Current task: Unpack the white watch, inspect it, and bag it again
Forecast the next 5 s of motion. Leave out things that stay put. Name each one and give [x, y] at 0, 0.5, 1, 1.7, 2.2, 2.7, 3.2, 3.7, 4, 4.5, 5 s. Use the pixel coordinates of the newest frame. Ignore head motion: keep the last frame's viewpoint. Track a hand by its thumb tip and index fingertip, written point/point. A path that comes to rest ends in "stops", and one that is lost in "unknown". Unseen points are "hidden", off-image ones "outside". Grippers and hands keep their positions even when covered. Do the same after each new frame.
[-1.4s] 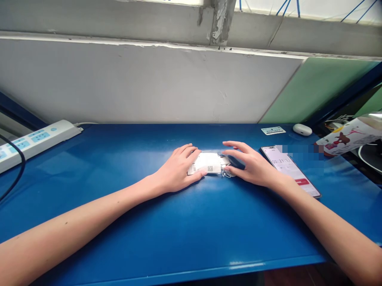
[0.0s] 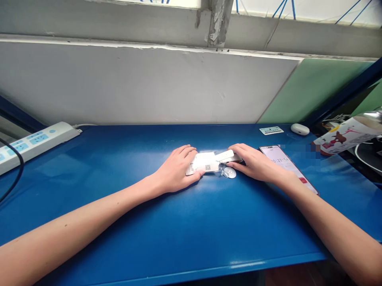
white wristwatch: [226, 156] [224, 146] [215, 156] [206, 150] [206, 154] [207, 155] [208, 153] [209, 151] [208, 146] [207, 148] [212, 149]
left hand: [203, 172]/[199, 156] [200, 173]/[200, 153] [206, 164]/[211, 136] [220, 158]/[229, 170] [214, 157]/[225, 166] [215, 157]/[226, 169] [214, 156]/[225, 167] [220, 159]/[222, 166] [218, 158]/[219, 159] [218, 155]/[224, 168] [222, 162]/[224, 166]
right hand: [229, 164]/[227, 157] [237, 150]/[230, 143] [229, 158]/[222, 148] [208, 120]/[200, 134] [205, 125]/[189, 131] [202, 126]/[186, 133] [205, 122]/[188, 127] [210, 121]/[191, 126] [208, 115]/[196, 124] [202, 126]/[188, 128] [208, 116]/[194, 121]

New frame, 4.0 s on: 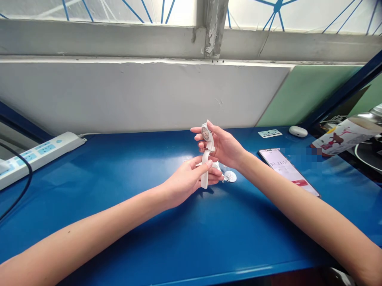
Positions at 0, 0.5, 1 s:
left hand: [217, 162]/[218, 164] [217, 160]/[223, 172] [221, 166]/[223, 171]
right hand: [206, 122]/[196, 131] [200, 133]/[188, 134] [207, 123]/[193, 128]

